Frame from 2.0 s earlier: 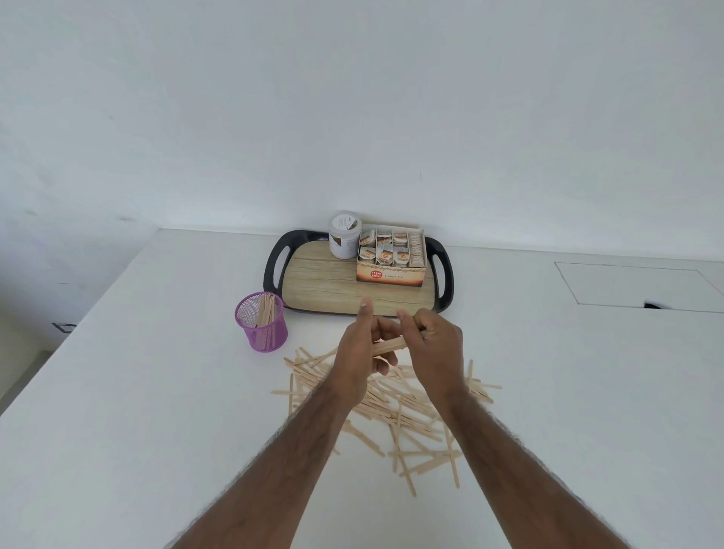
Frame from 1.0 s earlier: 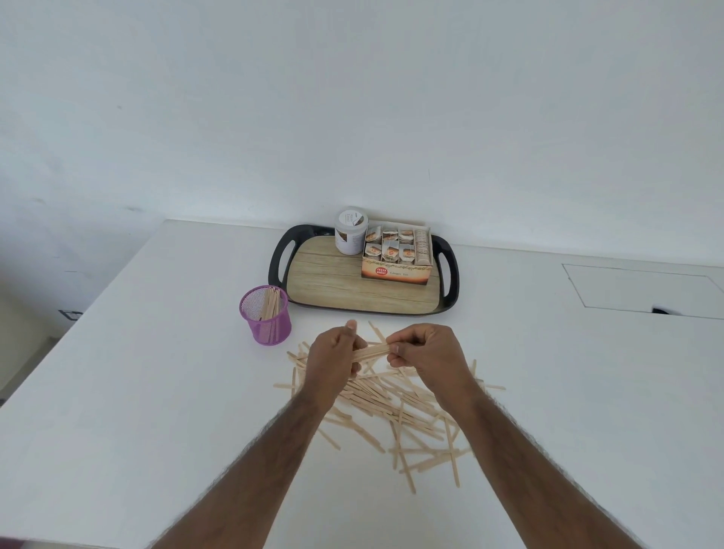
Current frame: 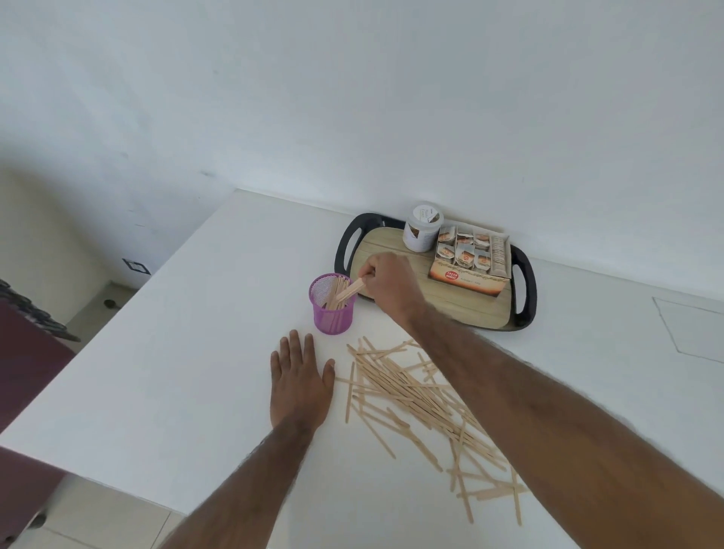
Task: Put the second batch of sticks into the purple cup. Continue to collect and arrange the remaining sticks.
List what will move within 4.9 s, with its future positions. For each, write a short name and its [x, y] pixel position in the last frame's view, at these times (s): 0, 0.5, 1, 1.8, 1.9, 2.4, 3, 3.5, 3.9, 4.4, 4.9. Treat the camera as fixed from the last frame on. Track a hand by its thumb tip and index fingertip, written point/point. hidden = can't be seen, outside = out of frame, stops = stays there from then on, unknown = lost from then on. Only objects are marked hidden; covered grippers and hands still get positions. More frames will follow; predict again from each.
small bundle of wooden sticks: [353, 289] [336, 301] hidden hidden hidden hidden hidden hidden hidden hidden hidden
bundle of wooden sticks: hidden hidden hidden [422, 399] [421, 394] [405, 389] [400, 388] [403, 380] [415, 375] [429, 373] [499, 318]
left hand: [328, 359]/[305, 334] [327, 358]/[305, 333] [323, 360]/[305, 337] [386, 396]/[374, 356] [379, 401]/[372, 359] [374, 396]/[372, 355] [372, 394]/[370, 356] [364, 381]/[353, 346] [379, 370]/[377, 340] [398, 366]/[403, 337] [403, 349]/[416, 336]
right hand: [374, 276]/[360, 280] [342, 286]/[335, 291] [441, 288]/[437, 298] [437, 399]/[451, 384] [411, 415]/[435, 383] [395, 402]/[417, 375] [414, 389]/[415, 380] [422, 383]/[424, 387] [425, 379]/[422, 380] [427, 372]/[423, 371] [470, 295]/[486, 327]

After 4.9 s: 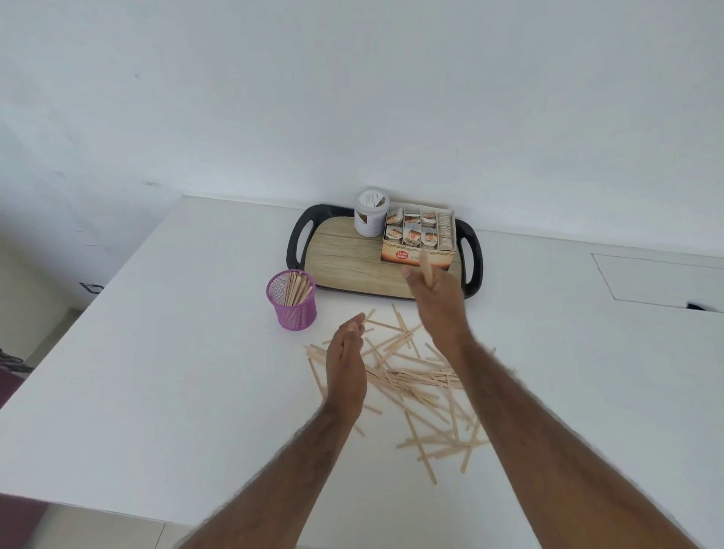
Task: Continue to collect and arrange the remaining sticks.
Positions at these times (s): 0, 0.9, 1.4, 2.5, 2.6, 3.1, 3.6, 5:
bundle of wooden sticks: [431, 285] [411, 300] [416, 302] [402, 325] [401, 324] [403, 329] [413, 333] [379, 342]
left hand: [351, 329]/[364, 315] [386, 288]/[408, 279] [406, 294]/[418, 311] [378, 306]/[374, 269] [383, 307]/[389, 278] [383, 292]/[415, 309] [403, 305]/[402, 343] [360, 312]/[360, 352]
right hand: [403, 268]/[420, 295] [393, 263]/[390, 273] [406, 276]/[393, 287] [412, 306]/[432, 334] [414, 306]/[432, 333] [421, 307]/[434, 339] [434, 302]/[438, 337] [398, 338]/[394, 331]

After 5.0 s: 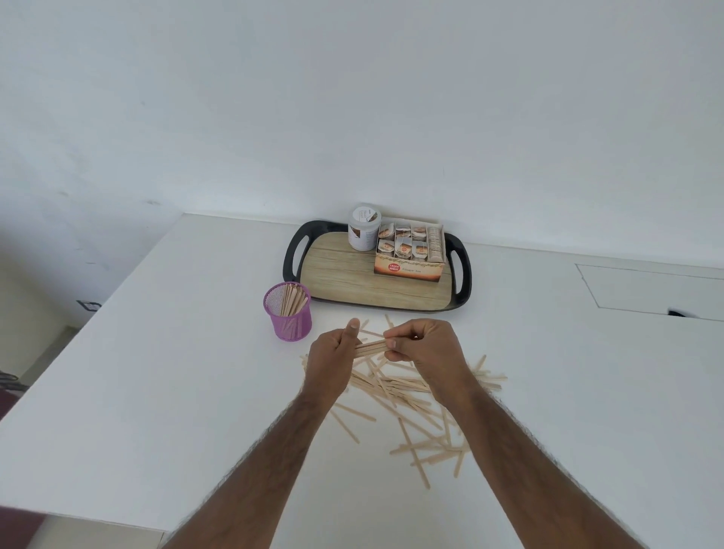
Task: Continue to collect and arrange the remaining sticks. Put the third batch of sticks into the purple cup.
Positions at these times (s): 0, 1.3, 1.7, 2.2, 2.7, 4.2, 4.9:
bundle of wooden sticks: [371, 348] [281, 303] [284, 299] hidden hidden hidden hidden
left hand: [353, 320]/[354, 358] [281, 369]/[262, 348] [281, 370]/[263, 349] [346, 404]/[332, 363] [366, 397]/[342, 351] [386, 404]/[375, 357] [355, 387]/[362, 358]
right hand: [389, 344]/[386, 336] [282, 290]/[275, 297] [297, 284]/[299, 289] [458, 362]/[449, 355] [424, 350]/[415, 340] [418, 377]/[426, 372] [402, 385]/[406, 377]

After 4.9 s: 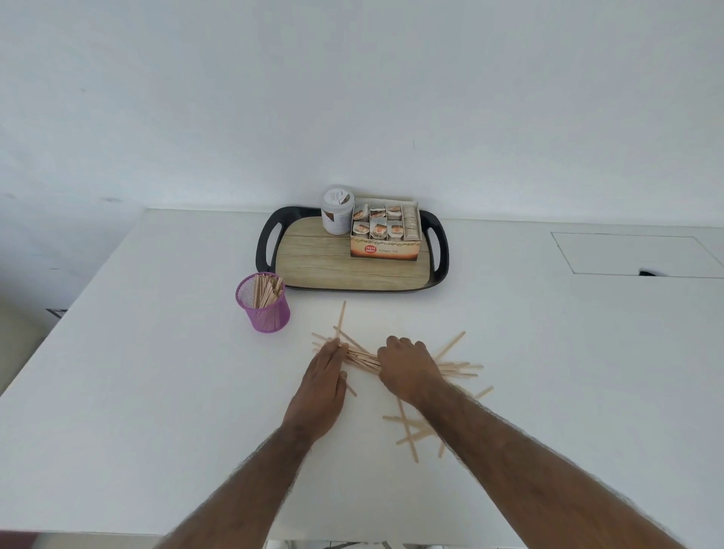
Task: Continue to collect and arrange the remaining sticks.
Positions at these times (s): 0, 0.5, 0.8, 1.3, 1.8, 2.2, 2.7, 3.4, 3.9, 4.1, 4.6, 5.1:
bundle of wooden sticks: [373, 363] [372, 360] [374, 357] [384, 333] [398, 303] [406, 286] [390, 303] [389, 298] [378, 306] [380, 317] stops
left hand: [336, 373]/[342, 343] [330, 373]/[338, 342] [331, 368]/[335, 335] [330, 356]/[330, 321] [335, 343]/[347, 315] [364, 322]/[394, 319] [355, 301]/[387, 286] [384, 297]/[405, 289] [351, 293]/[363, 322] [361, 297]/[365, 327] [361, 285]/[361, 321] [367, 288]/[370, 320]
right hand: [383, 366]/[387, 359] [390, 359]/[385, 356] [395, 356]/[385, 354] [385, 336]/[383, 337] [375, 299]/[397, 312] [388, 257]/[398, 278] [369, 273]/[374, 294] [377, 277]/[368, 269] [417, 255]/[403, 264] [388, 279]/[375, 304] [394, 285]/[392, 306] [402, 294]/[400, 315]

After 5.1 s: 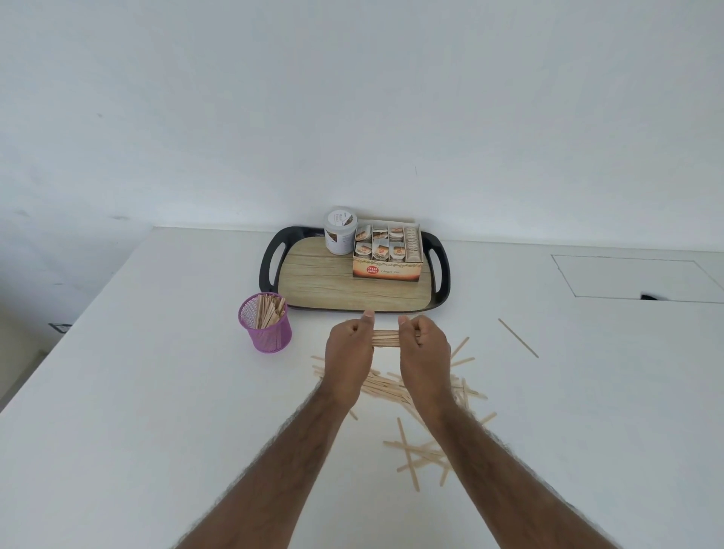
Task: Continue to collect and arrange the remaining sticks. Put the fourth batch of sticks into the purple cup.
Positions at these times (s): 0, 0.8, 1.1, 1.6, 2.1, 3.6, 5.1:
bundle of wooden sticks: hidden hidden hidden hidden hidden [350, 377] [383, 383]
left hand: [369, 310]/[372, 343] [359, 318]/[358, 347] [355, 319]/[355, 349] [360, 315]/[360, 342] [314, 370]/[311, 362] [287, 399]/[270, 372] [373, 394]/[358, 352]
right hand: [404, 317]/[402, 338] [398, 332]/[384, 342] [395, 343]/[393, 342] [406, 341]/[405, 334] [410, 346]/[407, 338] [317, 297]/[317, 306] [392, 393]/[397, 360]

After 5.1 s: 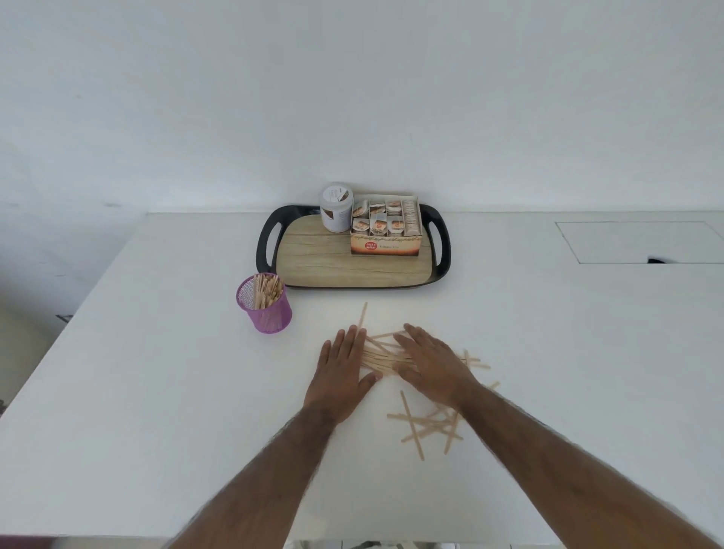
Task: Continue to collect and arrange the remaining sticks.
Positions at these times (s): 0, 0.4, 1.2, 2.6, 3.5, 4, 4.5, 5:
bundle of wooden sticks: [385, 358] [380, 359] [386, 358] [379, 358] [382, 338] [413, 272] [395, 290] [400, 287]
left hand: [376, 369]/[359, 329] [376, 368]/[366, 324] [377, 358]/[375, 348] [367, 358]/[367, 355] [375, 336]/[376, 337] [346, 311]/[389, 313] [372, 282]/[393, 273] [387, 281]/[405, 284]
right hand: [395, 367]/[399, 334] [386, 374]/[381, 334] [407, 357]/[402, 356] [403, 355]/[393, 352] [381, 338]/[397, 343] [391, 257]/[406, 288] [378, 263]/[377, 277] [390, 256]/[378, 272]

